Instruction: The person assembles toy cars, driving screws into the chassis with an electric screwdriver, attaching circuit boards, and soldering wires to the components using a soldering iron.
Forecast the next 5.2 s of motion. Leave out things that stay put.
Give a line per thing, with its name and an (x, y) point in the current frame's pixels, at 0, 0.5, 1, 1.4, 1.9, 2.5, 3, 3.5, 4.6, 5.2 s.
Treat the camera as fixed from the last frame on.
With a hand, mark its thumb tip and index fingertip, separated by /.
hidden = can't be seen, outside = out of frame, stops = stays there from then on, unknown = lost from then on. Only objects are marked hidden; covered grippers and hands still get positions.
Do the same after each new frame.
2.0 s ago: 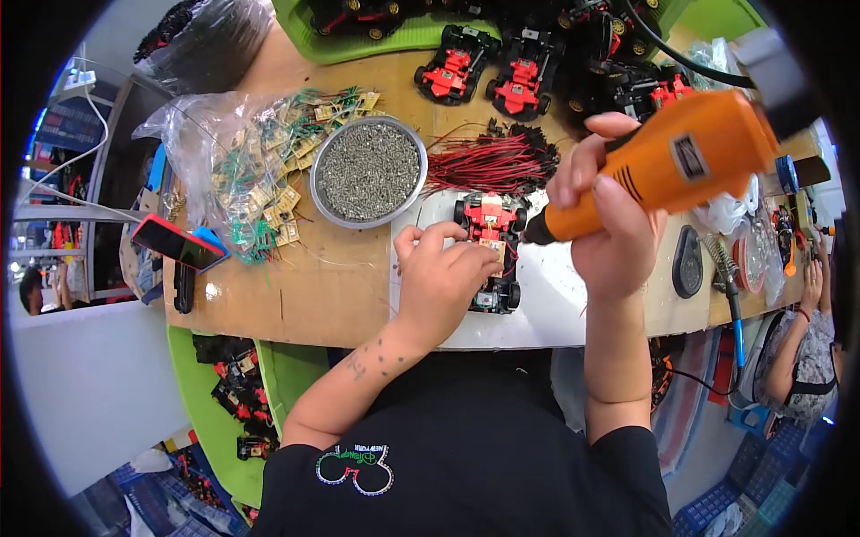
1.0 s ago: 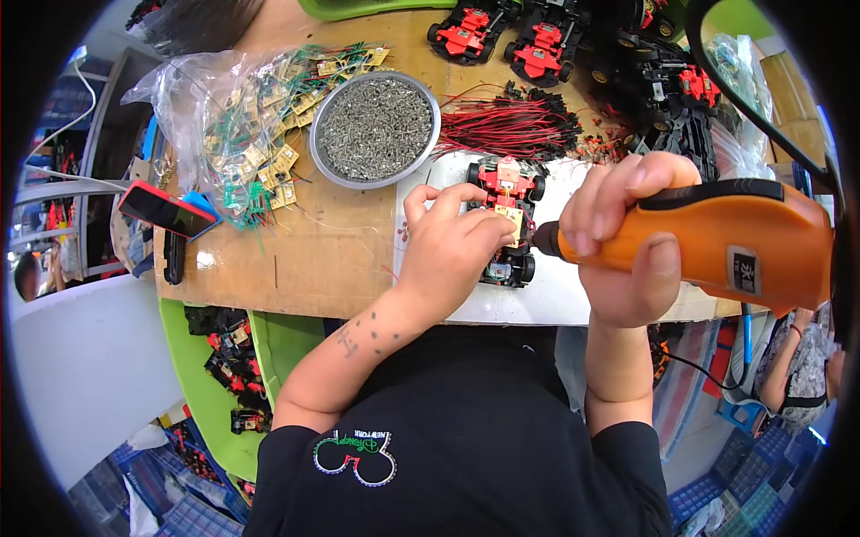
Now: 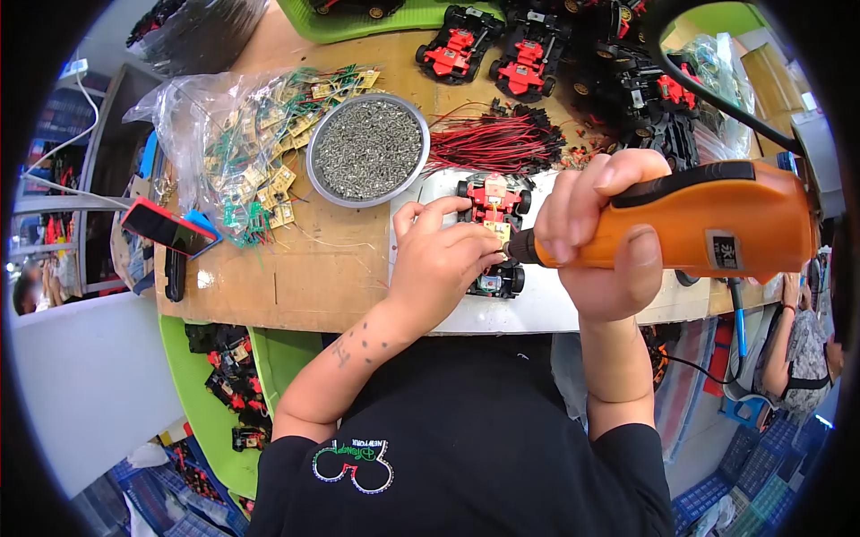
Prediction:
orange electric screwdriver: (679, 226) (659, 177) (615, 153) (683, 212) (688, 175) (699, 107) stops
red and black toy car chassis: (494, 235) (492, 233) (491, 234) (292, 288) hidden hidden hidden hidden hidden hidden
red and black toy car chassis: (460, 44) (460, 44) (460, 44) (460, 44) (460, 44) (471, 32) (445, 55) (470, 249) (483, 229) (480, 231)
red and black wire lead: hidden hidden hidden hidden hidden hidden hidden (558, 188) (566, 235) (485, 251)
left hand: (497, 261)/(490, 249) (501, 260)/(479, 215) (502, 263)/(483, 219) (328, 328)/(278, 305) (206, 345)/(195, 348) (481, 58)/(435, 24) (439, 37)/(419, 25) (467, 222)/(457, 220) (476, 240)/(450, 184) (473, 262)/(465, 212)
right hand: (654, 234)/(601, 168) (607, 180)/(582, 135) (558, 164)/(543, 132) (722, 195)/(689, 144) (662, 154)/(659, 121) (671, 179)/(701, 156) (531, 170)/(534, 155) (554, 190)/(553, 180) (570, 248)/(578, 246) (496, 267)/(504, 267)

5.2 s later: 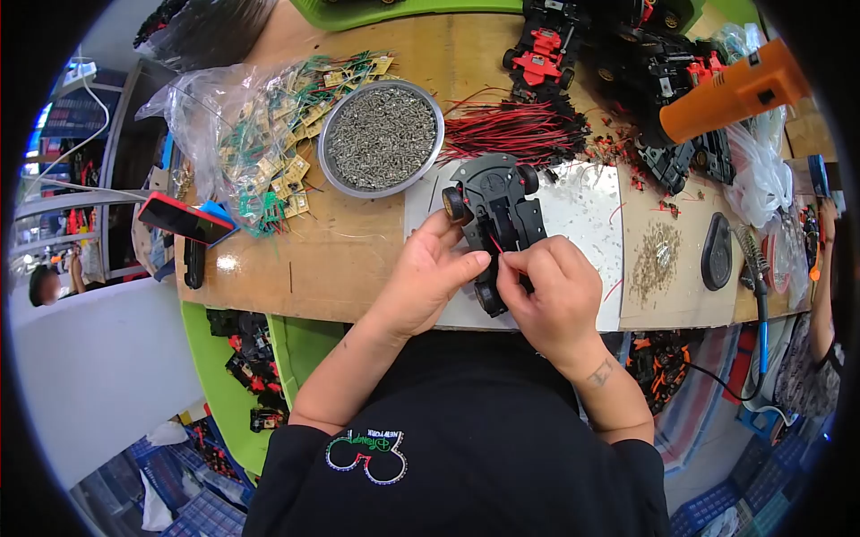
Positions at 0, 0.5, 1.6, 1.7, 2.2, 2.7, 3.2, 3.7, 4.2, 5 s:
red and black toy car chassis: (494, 226) (500, 224) (506, 225) (515, 230) (513, 260) (526, 260) stops
red and black wire lead: (499, 247) (493, 247) (497, 231) (500, 230) (519, 228) (538, 227) (551, 237) (534, 235) (518, 233) hidden
left hand: (486, 258)/(481, 204) (490, 256)/(485, 203) (492, 270)/(495, 212) (498, 273)/(502, 212) (482, 217)/(475, 177) (537, 249)/(532, 201) (521, 238)/(520, 237) (512, 251)/(515, 240) (517, 238)/(515, 215) (526, 210)/(522, 203)
right hand: (511, 264)/(519, 265) (506, 261)/(515, 263) (505, 244)/(512, 230) (510, 253)/(523, 232) (548, 253)/(547, 259) (526, 251)/(529, 234) (541, 252)/(543, 238) (536, 254)/(528, 242) (532, 253)/(529, 239) (681, 213)/(685, 205)

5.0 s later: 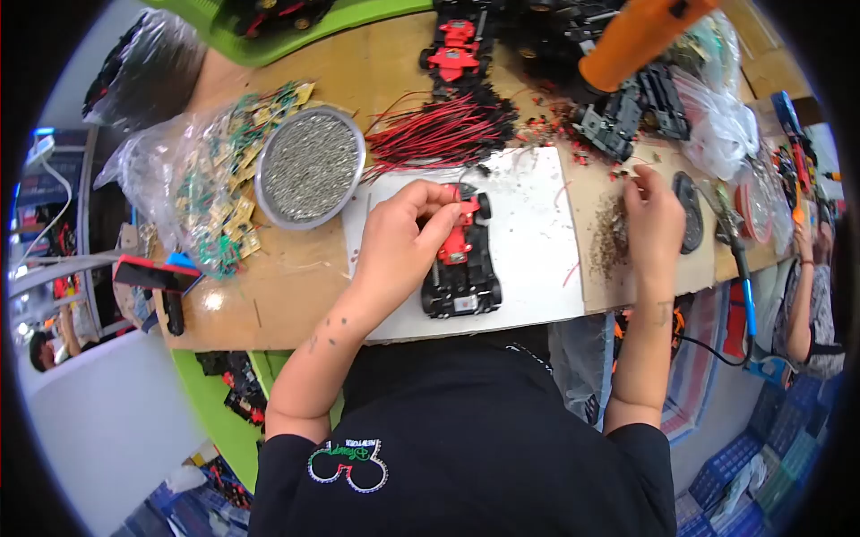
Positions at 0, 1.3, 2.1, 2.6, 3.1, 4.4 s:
orange electric screwdriver: (642, 36) (642, 36) (642, 36) (642, 14) (608, 134) (575, 214)
red and black toy car chassis: (458, 252) (429, 241) (428, 237) (431, 241) (431, 241) (438, 239)
left hand: (453, 213)/(450, 206) (426, 241)/(409, 203) (308, 191)/(298, 180) (314, 186)/(312, 176) (317, 180)/(313, 180) (434, 259)/(427, 250)
right hand: (633, 181)/(638, 171) (465, 272)/(471, 268) (464, 278)/(465, 261) (616, 12)/outside (543, 132)/(530, 75) (430, 263)/(431, 190)

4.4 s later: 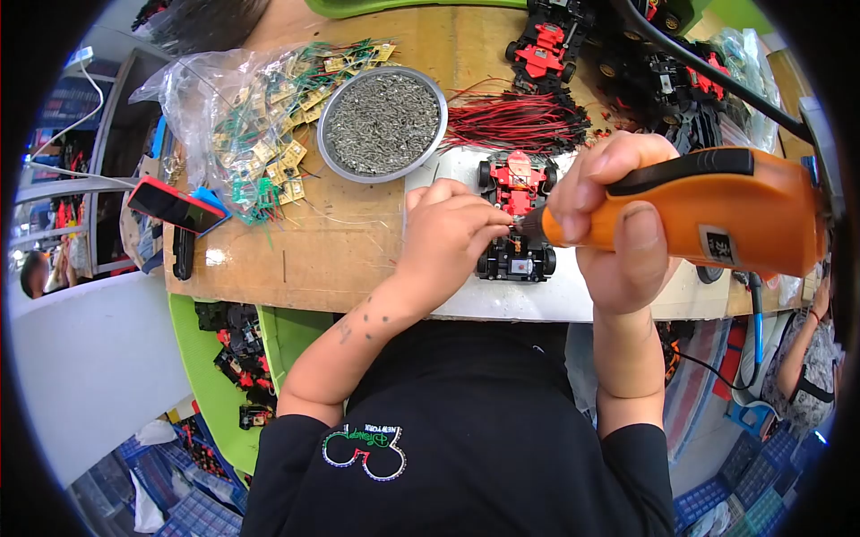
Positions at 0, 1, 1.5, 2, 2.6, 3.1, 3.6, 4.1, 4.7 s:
orange electric screwdriver: (692, 208) (666, 227) (682, 286) (674, 273) (650, 247) (728, 89) stops
blue soldering iron: (757, 311) (757, 311) (757, 311) (757, 311) (757, 311) (757, 311) (756, 309) (685, 325) (677, 323)
left hand: (502, 238)/(498, 228) (512, 275)/(509, 267) (511, 273)/(507, 262) (520, 280)/(509, 256) (521, 279)/(508, 248) (541, 199)/(521, 190) (553, 185)/(552, 182) (527, 225)/(538, 215) (523, 232)/(522, 228)
right hand: (621, 211)/(588, 158) (626, 226)/(599, 190) (662, 304)/(615, 233) (646, 278)/(611, 222) (603, 251)/(582, 216) (695, 255)/(703, 224) (756, 300)/(759, 285) (678, 312)/(691, 302) (669, 305)/(681, 298)

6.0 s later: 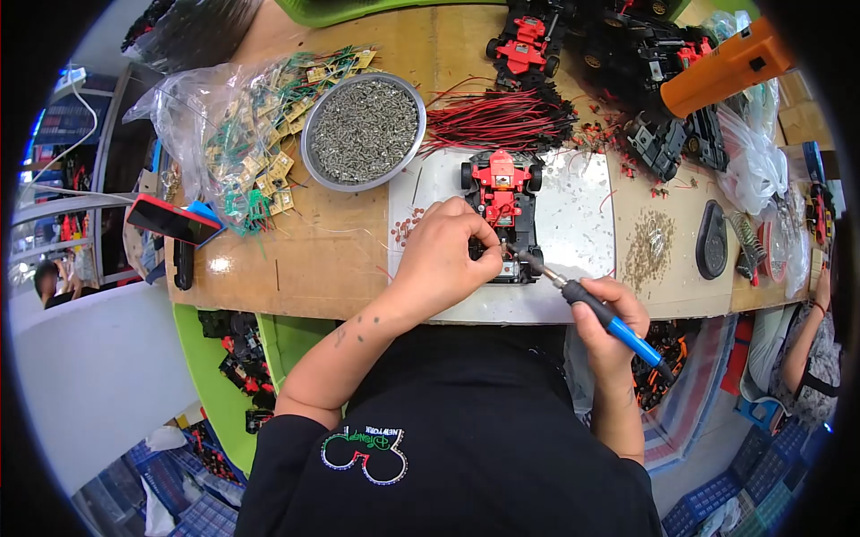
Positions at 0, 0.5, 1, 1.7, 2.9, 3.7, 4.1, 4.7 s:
blue soldering iron: (599, 313) (540, 257) (560, 269) hidden (566, 263) (561, 294) (569, 290) (573, 283)
clear plastic bag of circuit boards: (211, 137) (211, 137) (211, 137) (211, 137) (207, 121) (167, 146) (183, 135) (202, 128)
left hand: (491, 255)/(486, 249) (492, 253)/(486, 244) (492, 245)/(484, 241) (270, 194)/(266, 190) (301, 62)/(291, 63) (241, 119)/(237, 125) (269, 106)/(271, 94) (340, 123)/(341, 94)
right hand: (570, 308)/(580, 283) (512, 262)/(519, 227) (530, 261)/(538, 232) unknown

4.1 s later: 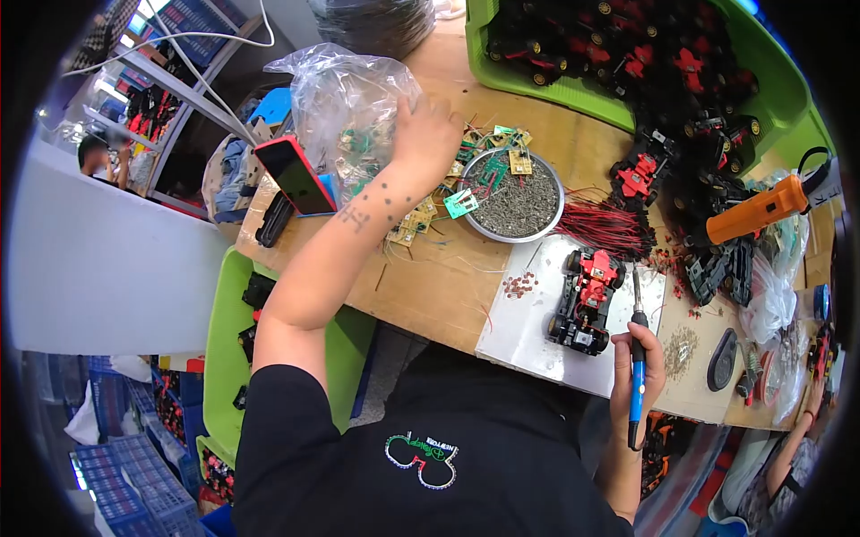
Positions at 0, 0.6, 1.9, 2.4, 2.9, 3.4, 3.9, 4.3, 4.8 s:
blue soldering iron: (637, 356) (639, 354) (608, 282) (633, 301) (665, 311) (651, 340) (644, 337) (638, 331) (649, 384)
small green circuit board: hidden hidden (566, 265) (590, 288) (631, 302) (616, 327) (609, 324) (606, 317) (610, 314)
clear plastic bag of circuit boards: (344, 110) (362, 115) stops
left hand: (449, 136)/(452, 127) (504, 182)/(514, 160) (560, 287)/(565, 234) (588, 288)/(600, 261) (580, 333)/(595, 312) (593, 337)/(596, 330) (593, 328)/(592, 321) (592, 324)/(589, 318) (594, 317)/(587, 318)
right hand: (620, 343)/(630, 325) (621, 342)/(630, 324) (574, 270)/(586, 247) (598, 290)/(612, 270) (636, 304)/(653, 283) (623, 330)/(641, 311) (615, 325)/(630, 307) (614, 322)/(628, 299) (630, 379)/(648, 361)

